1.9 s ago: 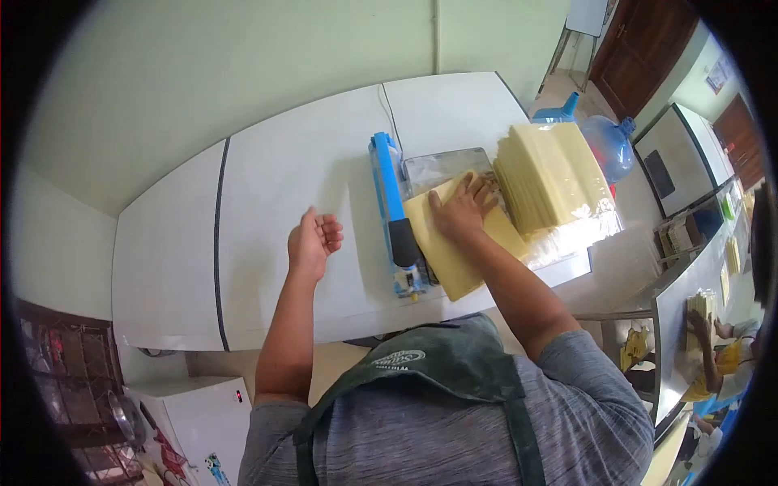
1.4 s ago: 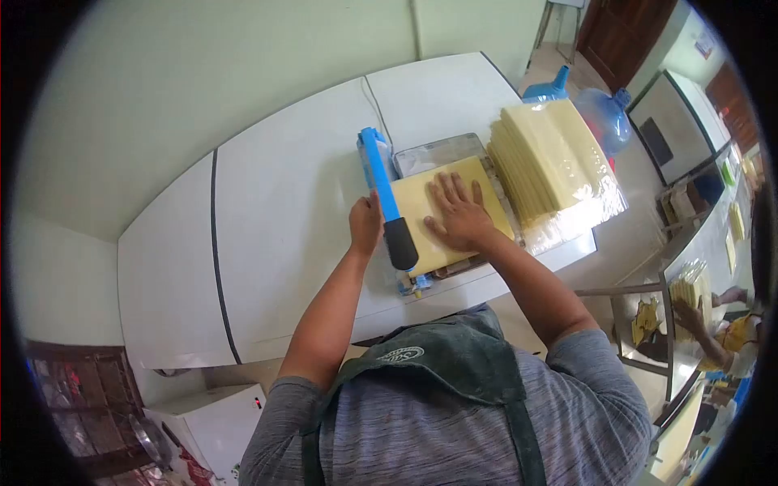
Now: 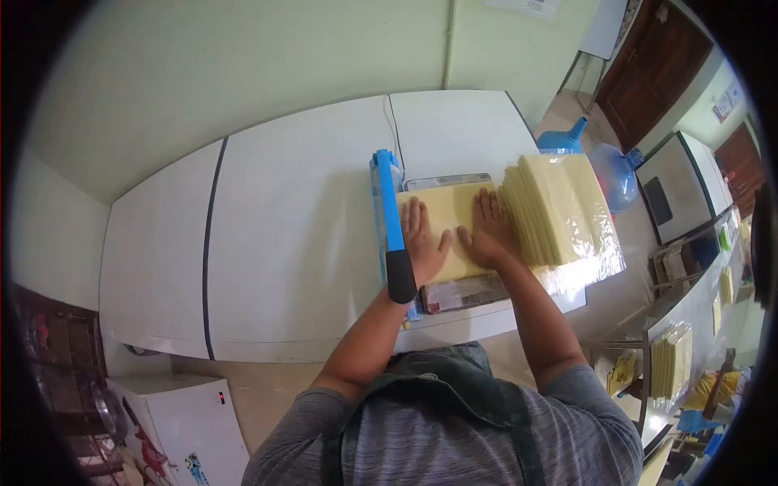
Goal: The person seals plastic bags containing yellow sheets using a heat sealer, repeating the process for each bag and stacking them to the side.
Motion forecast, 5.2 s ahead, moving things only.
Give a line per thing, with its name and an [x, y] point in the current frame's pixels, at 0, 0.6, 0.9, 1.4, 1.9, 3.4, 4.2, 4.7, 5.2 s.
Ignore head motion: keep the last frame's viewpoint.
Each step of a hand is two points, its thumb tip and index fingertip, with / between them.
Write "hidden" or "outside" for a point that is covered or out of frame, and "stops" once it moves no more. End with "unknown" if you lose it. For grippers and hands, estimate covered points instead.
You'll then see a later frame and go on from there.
plastic bag of yellow sheets: [452, 231] [450, 234] [456, 233] [456, 231] [456, 231] [451, 238] [308, 286] [289, 279] [289, 277]
plastic bag of yellow sheets: [571, 209] [571, 209] [571, 209] [571, 209] [571, 209] [571, 209] [571, 209] [567, 194] [481, 249]
left hand: [448, 235]/[419, 203] [421, 253]/[396, 217] [400, 269]/[395, 234] [340, 282]/[337, 257] [326, 296]/[330, 274] [454, 336]/[463, 340] [288, 300]/[284, 293] [307, 284]/[287, 262] [362, 251]/[367, 239]
right hand: [461, 229]/[481, 195] [458, 232]/[479, 195] [384, 207]/[398, 175] [363, 236]/[369, 197] [366, 241]/[363, 202] [456, 194]/[462, 185] [552, 268]/[566, 256] [616, 233]/[611, 237] [444, 176]/[435, 155]

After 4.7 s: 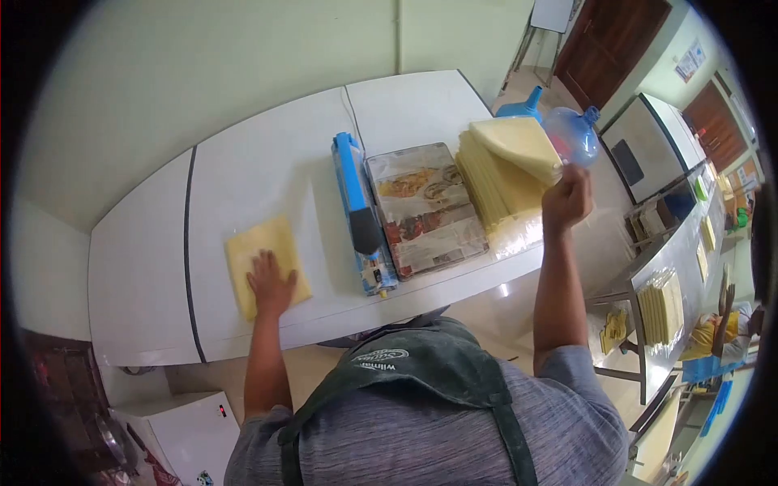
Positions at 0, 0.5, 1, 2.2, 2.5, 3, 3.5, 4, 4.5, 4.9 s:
plastic bag of yellow sheets: [520, 148] [444, 212] [408, 223] [410, 199] [409, 200] [411, 200] stops
left hand: [284, 269]/[262, 250] [330, 226]/[335, 216] [341, 201]/[345, 211] [303, 151]/[296, 155] [479, 211]/[455, 182] [393, 217]/[363, 190] [351, 243]/[345, 218] [301, 247]/[305, 233] [327, 268]/[346, 254] [386, 288]/[408, 281]
right hand: [569, 170]/[564, 174] [397, 143]/[386, 126] [382, 213]/[397, 171] [415, 197]/[432, 158] [428, 198]/[437, 164] [419, 197]/[434, 160] [321, 199]/[330, 166] [323, 201]/[326, 168] [323, 201]/[325, 172] [325, 193]/[324, 168]

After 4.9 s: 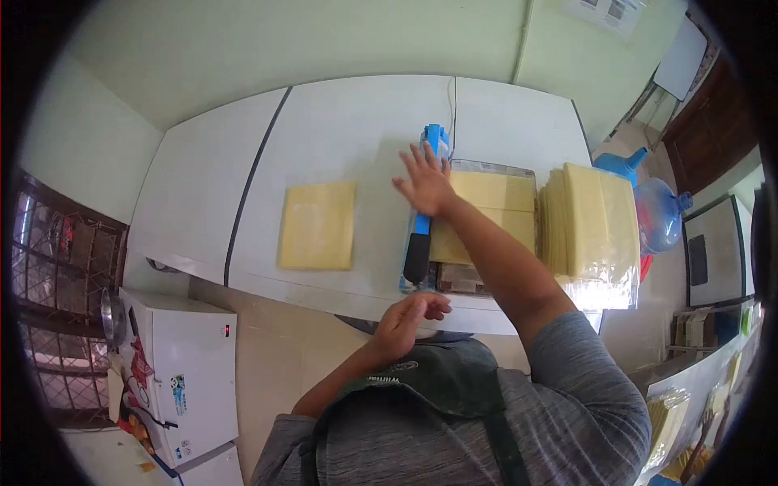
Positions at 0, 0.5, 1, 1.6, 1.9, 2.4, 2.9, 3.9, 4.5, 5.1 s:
plastic bag of yellow sheets: [484, 219] [469, 272] [318, 276] [311, 218] stops
plastic bag of yellow sheets: [601, 225] [601, 225] [601, 225] [601, 225] [601, 225] [602, 220] [488, 245] [472, 229] [471, 228] [478, 223]
left hand: [415, 299]/[441, 300] [446, 302]/[464, 304] [290, 263]/[300, 248] [278, 228]/[277, 218] [274, 229]/[270, 215] [399, 208]/[411, 204] [384, 211]/[403, 204] [401, 252]/[399, 269] [407, 264]/[400, 271] [419, 172]/[420, 184]
right hand: [397, 179]/[406, 154] [488, 236]/[503, 236] [339, 280]/[349, 270] [319, 265]/[340, 244] [549, 278]/[570, 264] [627, 272]/[622, 275] [469, 171]/[469, 156] [499, 255]/[513, 273] [483, 304]/[481, 321] [482, 214]/[512, 185]

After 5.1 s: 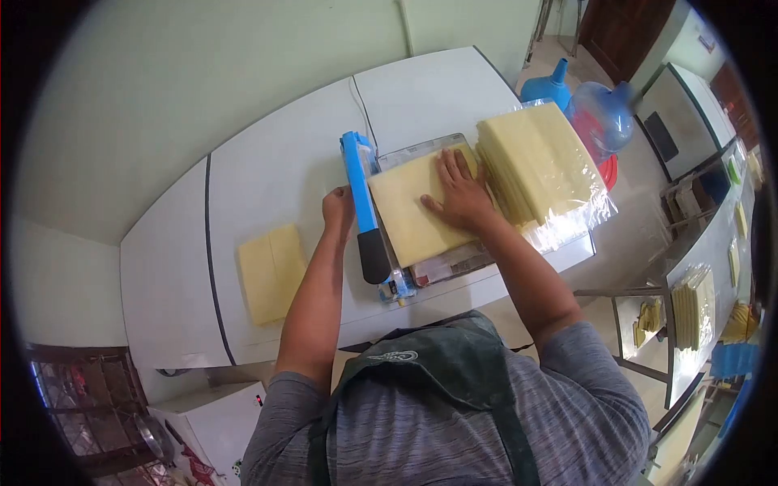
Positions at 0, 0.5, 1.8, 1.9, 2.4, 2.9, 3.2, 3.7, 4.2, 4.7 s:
plastic bag of yellow sheets: [428, 207] [427, 202] [432, 200] [432, 200] [429, 201] [429, 201] [429, 201] [433, 266] [273, 298] [276, 276]
left hand: [352, 185]/[359, 194] [345, 175]/[346, 186] [375, 246]/[364, 218] [367, 251]/[359, 225] [314, 271]/[318, 244] [367, 296]/[397, 274] [429, 286]/[455, 285] [414, 296]/[429, 290] [244, 305]/[245, 285] [248, 290]/[242, 279]
right hand: [426, 198]/[443, 157] [419, 195]/[439, 153] [325, 205]/[336, 166] [327, 207]/[336, 167] [330, 211]/[331, 176] [335, 214]/[327, 188] [351, 173]/[346, 150] [440, 223]/[452, 222] [289, 296]/[296, 278] [294, 280]/[304, 254]

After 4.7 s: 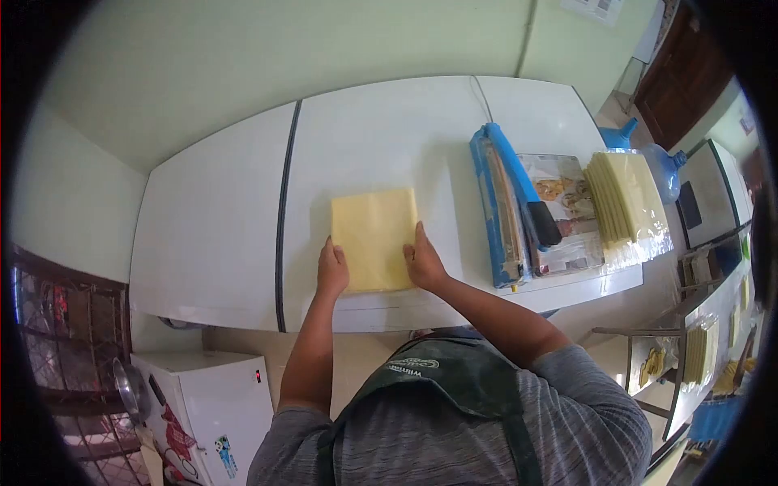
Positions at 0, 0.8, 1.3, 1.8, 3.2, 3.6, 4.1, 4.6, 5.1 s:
plastic bag of yellow sheets: [637, 199] [637, 199] [650, 202] [558, 236] [557, 230] [545, 217] [547, 208] [551, 205] [558, 206]
left hand: [339, 247]/[330, 234] [394, 188]/[387, 190] [401, 176]/[391, 179] [478, 206]/[475, 207] [500, 255]/[491, 267] [491, 171]/[485, 179] [483, 166]/[479, 173] [589, 214]/[574, 183] [520, 221]/[504, 186]
right hand: [406, 246]/[421, 223] [639, 254]/[646, 248] [688, 159]/[690, 157] [549, 208]/[579, 189] [567, 294]/[572, 304] [558, 207]/[569, 176] [557, 201]/[569, 169] [558, 207]/[572, 175] [536, 175]/[540, 150]

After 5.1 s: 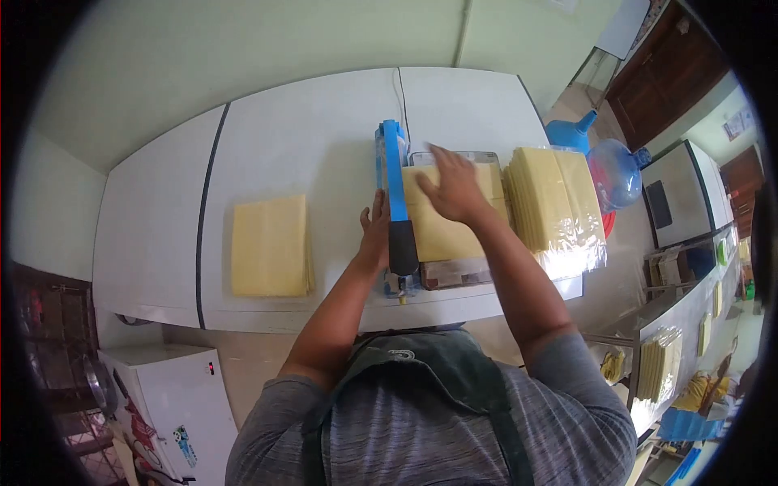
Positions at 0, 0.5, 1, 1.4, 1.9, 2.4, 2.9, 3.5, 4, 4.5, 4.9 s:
plastic bag of yellow sheets: [455, 211] [457, 210] [457, 210] [457, 210] [456, 222] [328, 313] [266, 247] stops
plastic bag of yellow sheets: [562, 204] [562, 204] [562, 204] [562, 204] [562, 204] [562, 204] [562, 204] [562, 204] [567, 204] [524, 228] [457, 235]
left hand: [411, 228]/[394, 190] [356, 240]/[351, 215] [342, 250]/[352, 228] [389, 276]/[415, 264] [450, 286]/[466, 295] [297, 321]/[300, 288] [235, 264]/[227, 249] [226, 264]/[230, 265] [276, 235]/[268, 219] [363, 204]/[376, 195] [368, 199]/[375, 199]
right hand: [416, 179]/[432, 148] [359, 182]/[370, 149] [358, 184]/[366, 155] [359, 187]/[365, 158] [456, 173]/[470, 179] [368, 317]/[366, 305] [288, 254]/[310, 226] [533, 250]/[552, 232] [557, 259]/[559, 258] [513, 136]/[502, 121] [444, 207]/[487, 188]

